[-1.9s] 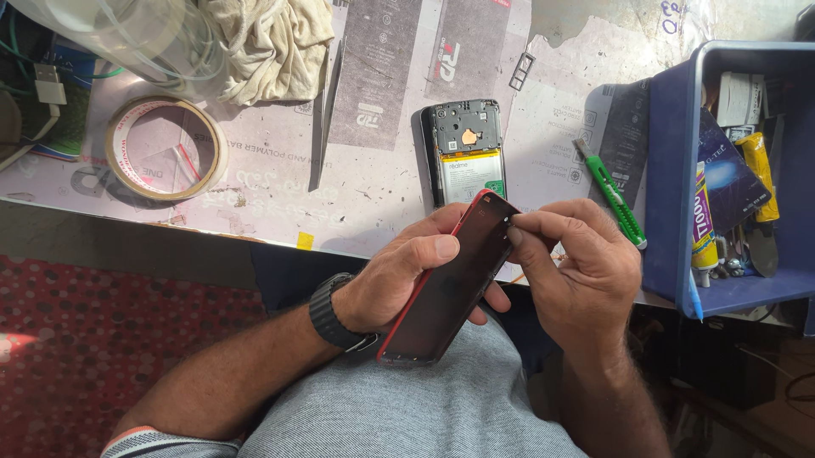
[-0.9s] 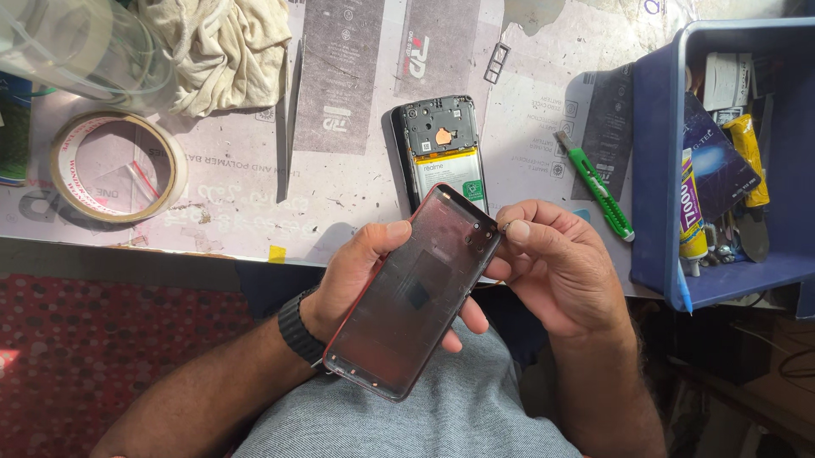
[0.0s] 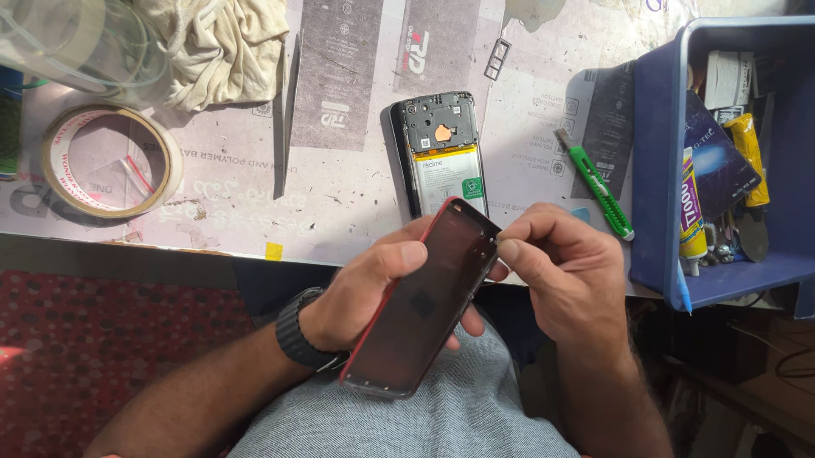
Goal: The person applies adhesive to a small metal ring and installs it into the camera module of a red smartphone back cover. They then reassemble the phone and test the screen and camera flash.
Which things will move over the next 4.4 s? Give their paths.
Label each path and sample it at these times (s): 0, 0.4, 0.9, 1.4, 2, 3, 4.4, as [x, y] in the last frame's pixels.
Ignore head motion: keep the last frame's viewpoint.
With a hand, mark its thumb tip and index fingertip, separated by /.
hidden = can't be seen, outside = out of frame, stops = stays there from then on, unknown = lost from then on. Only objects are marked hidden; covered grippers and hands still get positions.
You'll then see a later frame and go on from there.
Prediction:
red phone back cover: [423, 299] [436, 308] [445, 313] [442, 314] [440, 307] [435, 293] [425, 275]
left hand: [414, 245]/[477, 231] [439, 282]/[483, 240] [449, 289]/[493, 243] [441, 284]/[490, 245] [435, 272]/[486, 239] [423, 252]/[479, 226] [393, 215]/[479, 211]
right hand: [507, 244]/[504, 244] [495, 242]/[501, 236] [499, 239]/[509, 233] [495, 245]/[508, 239] [490, 250]/[501, 238] [500, 235]/[520, 204] [556, 234]/[549, 240]

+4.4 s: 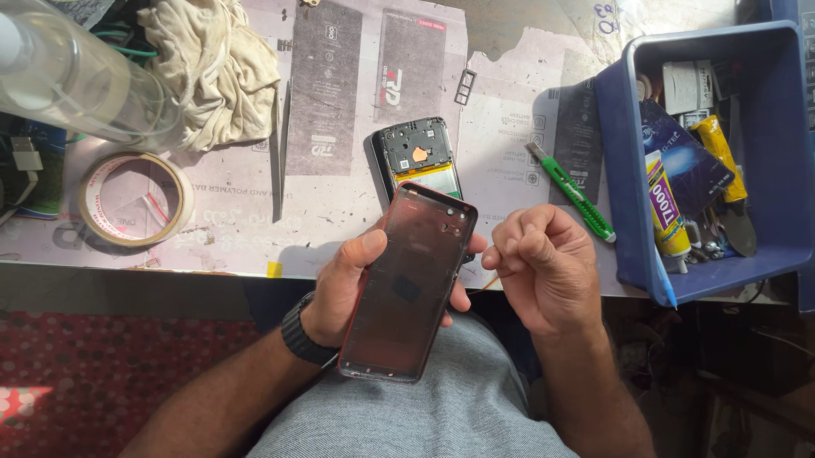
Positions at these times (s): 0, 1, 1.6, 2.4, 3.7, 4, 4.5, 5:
red phone back cover: [409, 282] [419, 295] [420, 296] [486, 248] [481, 255] [439, 243] [437, 250] [451, 247]
left hand: [373, 228]/[458, 222] [396, 246]/[464, 220] [403, 254]/[461, 221] [447, 261]/[422, 161] [439, 234]/[417, 167] [417, 256]/[400, 154] [405, 186]/[412, 152] [402, 183]/[409, 165]
right hand: [532, 239]/[528, 246] [484, 232]/[483, 221] [484, 233]/[482, 224] [513, 304]/[478, 228] [539, 278]/[451, 247] [439, 316]/[490, 232] [498, 279]/[418, 264] [519, 253]/[429, 257]

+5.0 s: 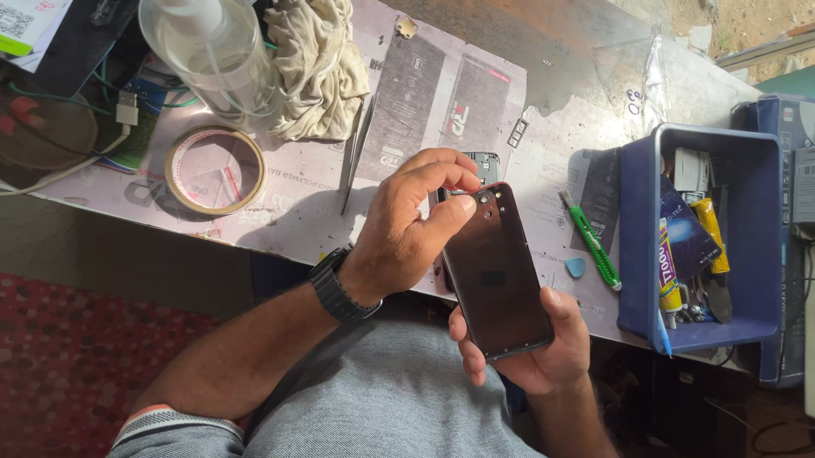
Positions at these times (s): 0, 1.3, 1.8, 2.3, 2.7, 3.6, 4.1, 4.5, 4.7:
red phone back cover: [494, 270] [485, 214] [478, 218] [476, 219] [476, 215] [537, 209] [528, 215] [525, 243] [531, 249]
black smartphone body with exposed battery: [481, 167] [481, 167] [481, 167] [481, 167] [448, 215] [521, 227] [513, 229] [509, 254] [511, 254]
left hand: [464, 205]/[470, 191] [435, 231]/[422, 191] [435, 254]/[422, 216] [438, 254]/[429, 220] [439, 250]/[429, 220] [505, 232]/[505, 193] [486, 221]/[490, 194] [480, 226]/[500, 205] [489, 235]/[501, 207]
right hand: [553, 286]/[467, 277] [458, 259]/[514, 210] [447, 270]/[501, 218] [453, 269]/[505, 219] [454, 268]/[505, 213] [554, 271]/[503, 213] [539, 269]/[495, 215] [507, 287]/[508, 243] [527, 262]/[527, 240]

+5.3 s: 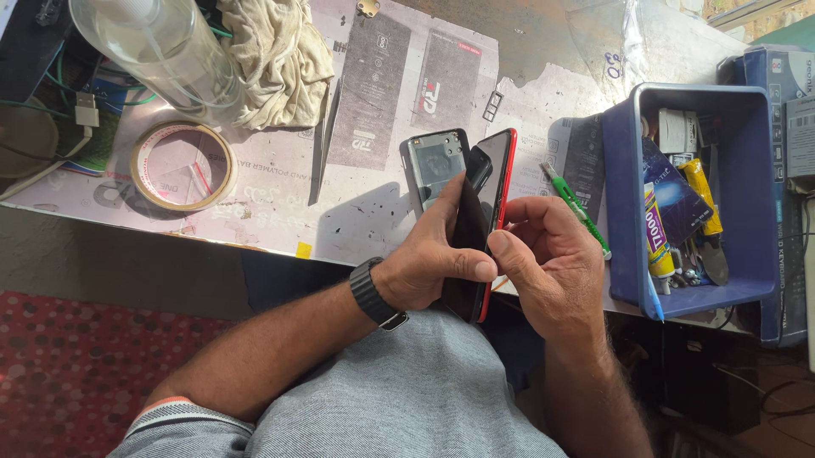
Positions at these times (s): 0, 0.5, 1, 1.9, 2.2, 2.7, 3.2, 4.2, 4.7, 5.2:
red phone back cover: [500, 214] [501, 206] [506, 207] [507, 211] [508, 212] [517, 216] [519, 220] [520, 227] [533, 228] [534, 219]
black smartphone body with exposed battery: [479, 223] [477, 214] [479, 210] [481, 211] [483, 212] [493, 212] [496, 216] [497, 223] [512, 224] [510, 216]
left hand: [490, 269]/[494, 174] [501, 264]/[459, 150] [498, 266]/[459, 144] [497, 272]/[456, 140] [499, 272]/[458, 139] [506, 276]/[465, 136] [505, 280]/[466, 141] [506, 286]/[471, 146] [513, 286]/[479, 143] [525, 252]/[488, 153]
right hand: [498, 236]/[504, 214] [502, 227]/[498, 206] [504, 226]/[502, 198] [505, 227]/[500, 206] [504, 229]/[503, 207] [511, 233]/[513, 211] [511, 240]/[511, 217] [512, 246]/[512, 222] [525, 248]/[523, 224] [545, 245]/[530, 205]

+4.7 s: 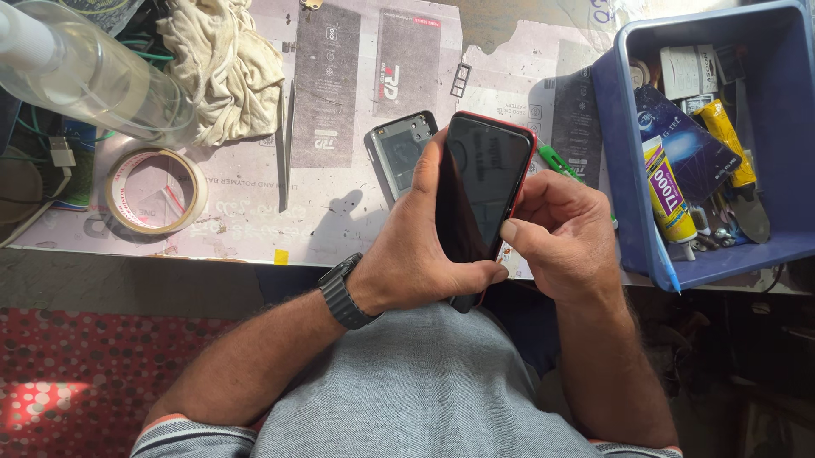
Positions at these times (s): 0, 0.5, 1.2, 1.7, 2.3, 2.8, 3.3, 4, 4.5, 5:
red phone back cover: [514, 206] [513, 196] [507, 181] [415, 145] [439, 159] [434, 147] [435, 147] [429, 138] [434, 147] [438, 145]
black smartphone body with exposed battery: [480, 207] [479, 198] [466, 189] [454, 185] [470, 207] [470, 188] [469, 188] [467, 181] [467, 174] [471, 174]
left hand: [495, 271]/[445, 122] [503, 234]/[460, 130] [451, 185]/[471, 149] [414, 160]/[479, 161] [421, 188]/[487, 180] [404, 174]/[490, 175] [404, 171]/[486, 171] [411, 167]/[486, 154] [431, 172]/[479, 134] [438, 181]/[480, 134]
right hand: [509, 228]/[506, 202] [528, 223]/[515, 180] [479, 293]/[524, 194] [456, 284]/[518, 216] [453, 288]/[479, 184] [461, 340]/[487, 259] [433, 317]/[452, 217] [443, 276]/[526, 206] [457, 258]/[502, 196] [462, 257]/[495, 200]

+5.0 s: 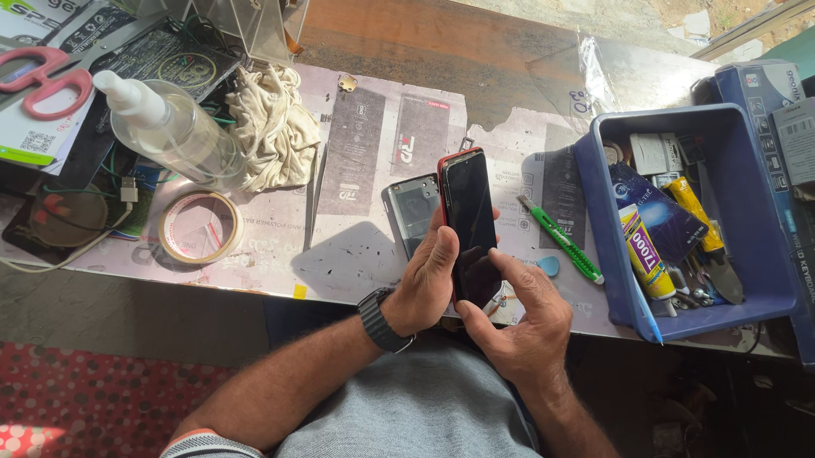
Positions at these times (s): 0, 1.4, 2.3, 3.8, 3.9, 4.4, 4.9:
red phone back cover: [444, 204] [449, 216] [457, 215] [550, 262] [553, 264] [738, 327] outside
black smartphone body with exposed battery: [472, 229] [481, 229] [483, 232] hidden hidden hidden outside
left hand: [444, 233]/[480, 197] [444, 227]/[461, 171] [450, 232]/[486, 186] [543, 291]/[514, 239] [545, 293]/[516, 240] [552, 306]/[554, 256] [510, 295]/[514, 259]
right hand: [463, 305]/[494, 253] [466, 307]/[499, 260] [458, 312]/[491, 258] [583, 314]/[526, 253] [585, 315]/[530, 254] [720, 416]/[679, 321] outside

